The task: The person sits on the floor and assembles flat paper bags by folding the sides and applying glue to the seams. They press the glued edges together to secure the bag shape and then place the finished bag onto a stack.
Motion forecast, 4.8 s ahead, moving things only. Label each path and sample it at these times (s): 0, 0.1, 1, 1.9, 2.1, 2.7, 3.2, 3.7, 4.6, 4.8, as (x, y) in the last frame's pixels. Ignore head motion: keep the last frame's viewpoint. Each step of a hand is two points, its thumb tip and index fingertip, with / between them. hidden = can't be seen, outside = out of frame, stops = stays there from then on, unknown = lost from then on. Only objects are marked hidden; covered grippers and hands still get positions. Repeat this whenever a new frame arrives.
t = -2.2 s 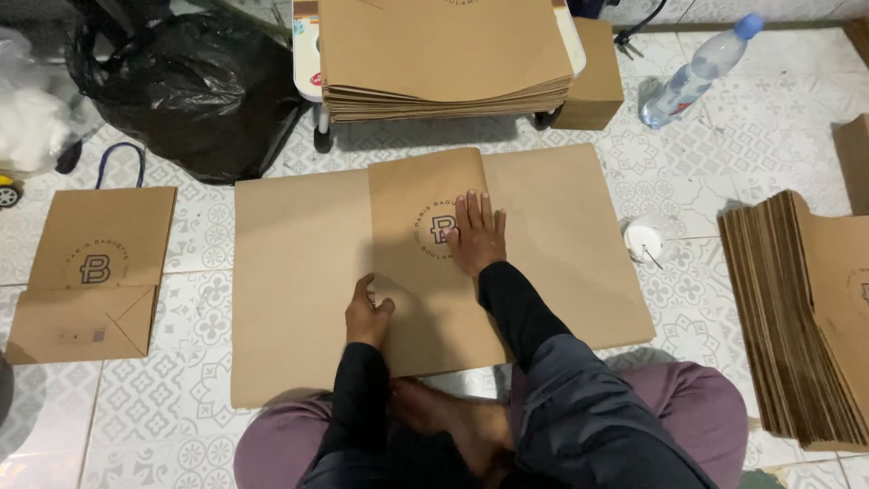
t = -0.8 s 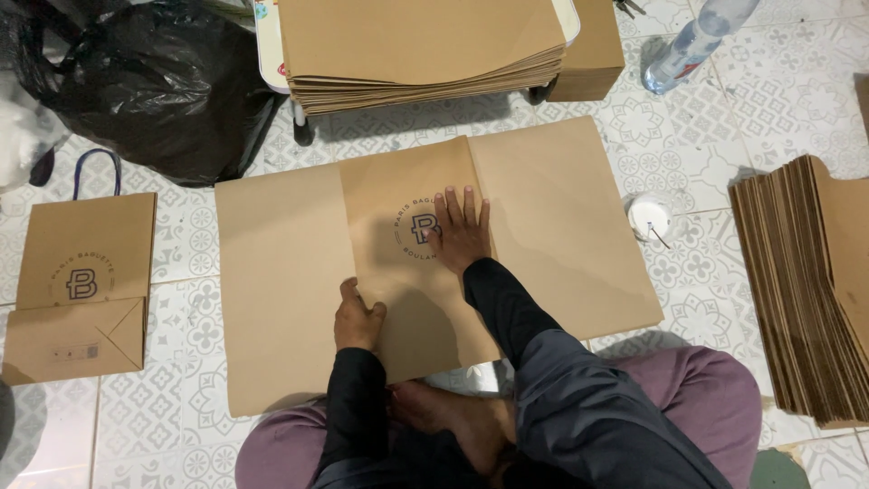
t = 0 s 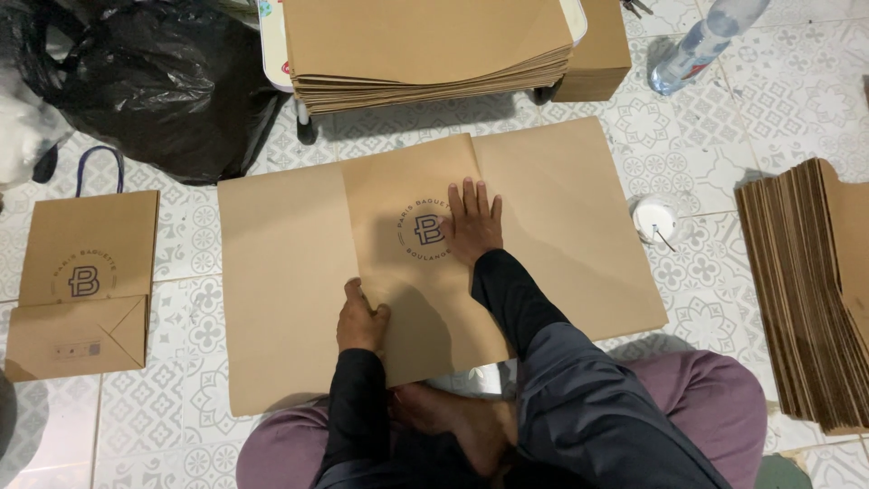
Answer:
brown paper bag sheet with logo: (418, 258) (420, 260) (430, 280) (448, 290) (451, 291) (452, 292) (451, 289) (447, 288) (449, 276) (454, 279)
left hand: (380, 309)/(359, 283) (377, 304)/(357, 283) (401, 213)/(368, 182) (422, 223)/(396, 195) (425, 223)/(398, 195) (425, 222)/(396, 194) (425, 222)/(397, 191) (420, 217)/(399, 191) (423, 220)/(400, 186) (427, 221)/(402, 187)
right hand: (440, 217)/(452, 186) (440, 218)/(452, 187) (449, 216)/(458, 188) (495, 197)/(509, 175) (498, 199)/(512, 179) (498, 199)/(510, 181) (500, 198)/(511, 181) (437, 211)/(451, 184) (498, 222)/(515, 197) (510, 259)/(521, 228)

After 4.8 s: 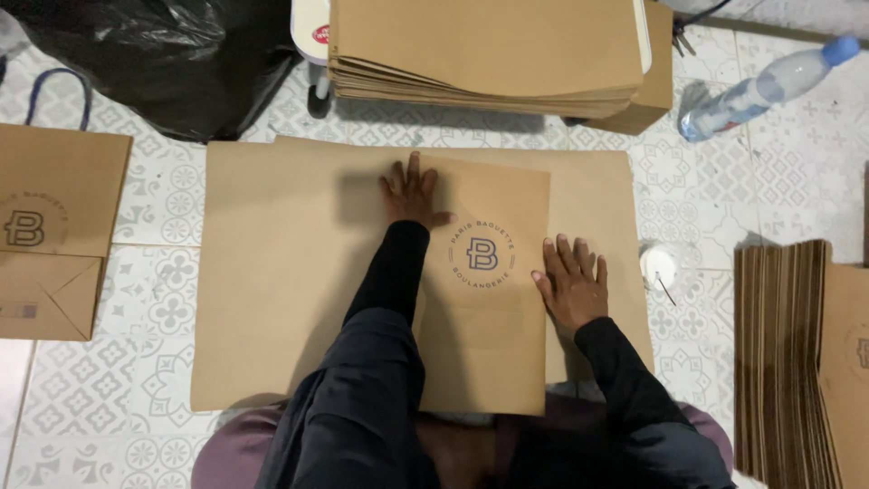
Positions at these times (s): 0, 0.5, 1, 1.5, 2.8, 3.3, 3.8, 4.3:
brown paper bag sheet with logo: (468, 283) (469, 276) (454, 263) (436, 251) (452, 266) (440, 268) (464, 276) (506, 303)
left hand: (449, 217)/(428, 175) (459, 207)/(431, 160) (437, 314)/(414, 261) (438, 299)/(408, 255) (453, 306)/(419, 259) (332, 289)/(284, 270) (313, 284)/(295, 265) (376, 321)/(369, 305)
right hand: (534, 275)/(548, 243) (543, 308)/(549, 274) (541, 292)/(547, 258) (538, 261)/(538, 225) (560, 364)/(570, 358) (575, 349)/(577, 328) (607, 330)/(616, 319) (443, 354)/(442, 315)

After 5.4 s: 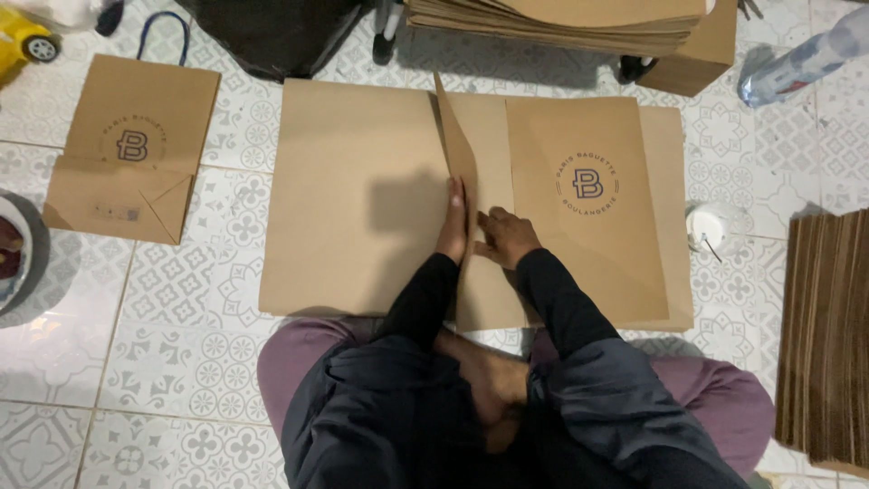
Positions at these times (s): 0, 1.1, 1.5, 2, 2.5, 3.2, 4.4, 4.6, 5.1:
brown paper bag sheet with logo: (550, 211) (560, 224) (558, 223) (559, 228) (555, 227) (555, 208) (568, 202) (571, 197) (568, 205)
left hand: (456, 194)/(454, 176) (494, 148)/(471, 117) (494, 149)/(470, 116) (504, 163)/(495, 121) (505, 160)/(493, 125) (499, 197)/(483, 159) (527, 307)/(504, 246) (527, 318)/(510, 252) (518, 316)/(501, 249)
right hand: (471, 242)/(471, 210) (511, 224)/(513, 198) (510, 225)/(512, 200) (507, 233)/(509, 207) (506, 234)/(504, 198) (506, 234)/(508, 183) (522, 232)/(522, 175) (524, 232)/(527, 177) (642, 215)/(644, 203)

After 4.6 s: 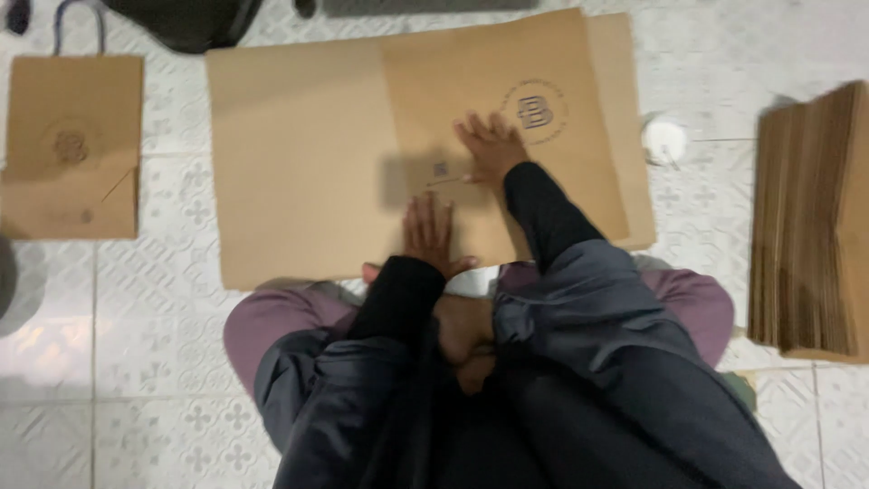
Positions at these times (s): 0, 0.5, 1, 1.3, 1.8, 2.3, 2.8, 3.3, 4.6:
brown paper bag sheet with logo: (502, 140) (500, 148) (494, 150) (491, 150) (491, 146) (479, 140) (474, 154) (477, 171) (473, 168)
small glue brush: (672, 158) (672, 158) (663, 156) (663, 156) (659, 163) (679, 144) (594, 106) (462, 84) (458, 58)
left hand: (478, 266)/(451, 204) (468, 264)/(442, 203) (462, 266)/(431, 205) (447, 232)/(426, 203) (465, 176)/(419, 125) (348, 159)/(341, 141) (334, 196)/(348, 168) (352, 209)/(361, 184) (355, 205)/(361, 184)
right hand: (464, 182)/(458, 126) (572, 147)/(574, 134) (659, 162)/(664, 160) (667, 157)/(668, 154) (658, 168)/(663, 165) (685, 151)/(686, 149) (610, 119)/(610, 111) (492, 82)/(488, 82) (490, 53)/(486, 54)

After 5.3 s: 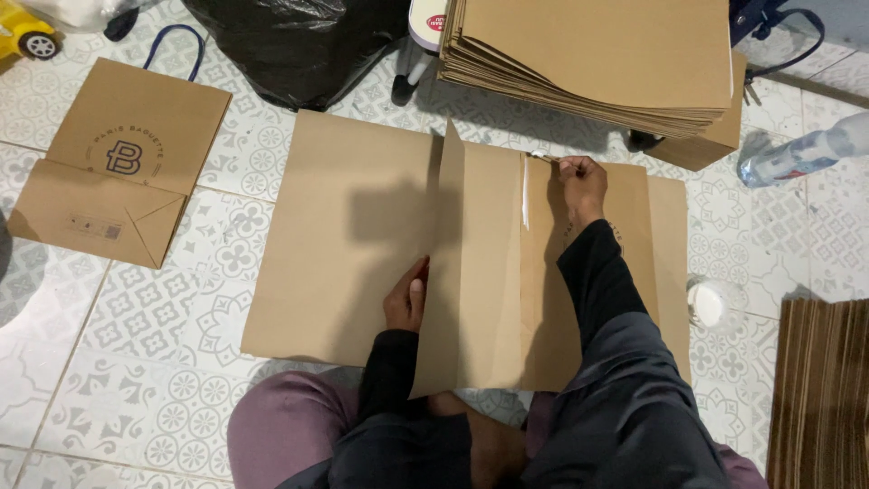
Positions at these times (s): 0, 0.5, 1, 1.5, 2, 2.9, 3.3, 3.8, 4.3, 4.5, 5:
brown paper bag sheet with logo: (538, 274) (540, 275) (541, 275) (545, 281) (550, 285) (552, 282) (557, 295) (552, 297) stops
small glue brush: (547, 159) (545, 158) (545, 175) (548, 221) (555, 213) (551, 220) (561, 252) (557, 296) (557, 275) (556, 261) (552, 305)
left hand: (417, 279)/(424, 257) (419, 279)/(426, 256) (421, 278)/(427, 257) (423, 282)/(430, 262) (426, 284)/(432, 265) (429, 284)/(435, 264) (434, 295)/(439, 275) stops
right hand: (566, 163)/(561, 163) (563, 163)/(559, 163) (561, 177)/(558, 176) (567, 219)/(562, 218) (577, 215)/(572, 212) (570, 218)/(566, 217) (579, 250)/(574, 249) (576, 298)/(573, 295) (575, 277)/(571, 274) (574, 262)/(571, 258) (571, 311)/(563, 310)

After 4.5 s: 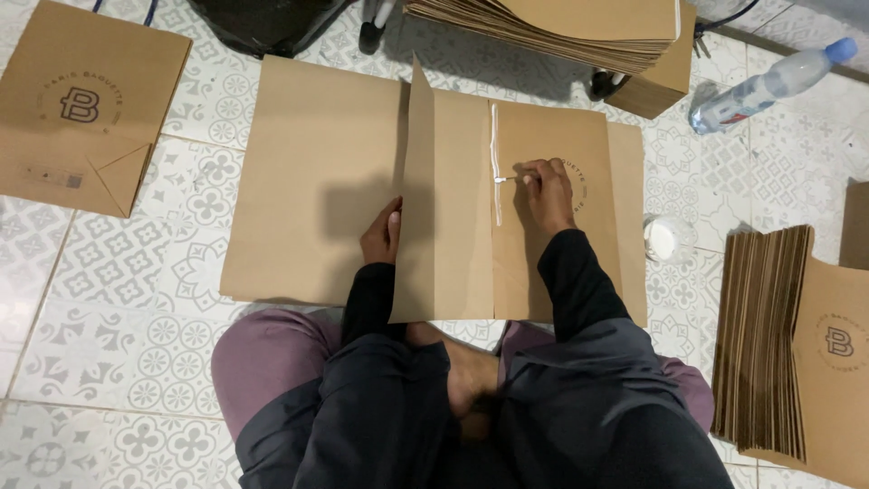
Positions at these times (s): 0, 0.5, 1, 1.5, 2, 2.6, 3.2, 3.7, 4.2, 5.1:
small glue brush: (512, 178) (509, 219) (517, 263) (513, 219) (515, 299) (514, 247) (517, 309) (517, 285) (519, 313) (521, 309)
right hand: (528, 178)/(524, 174) (526, 223)/(519, 222) (534, 263)/(528, 262) (532, 224)/(528, 223) (530, 306)/(525, 301) (531, 255)/(526, 254) (535, 311)/(529, 309) (535, 292)/(530, 294) (536, 314)/(532, 311) (539, 312)/(533, 308)

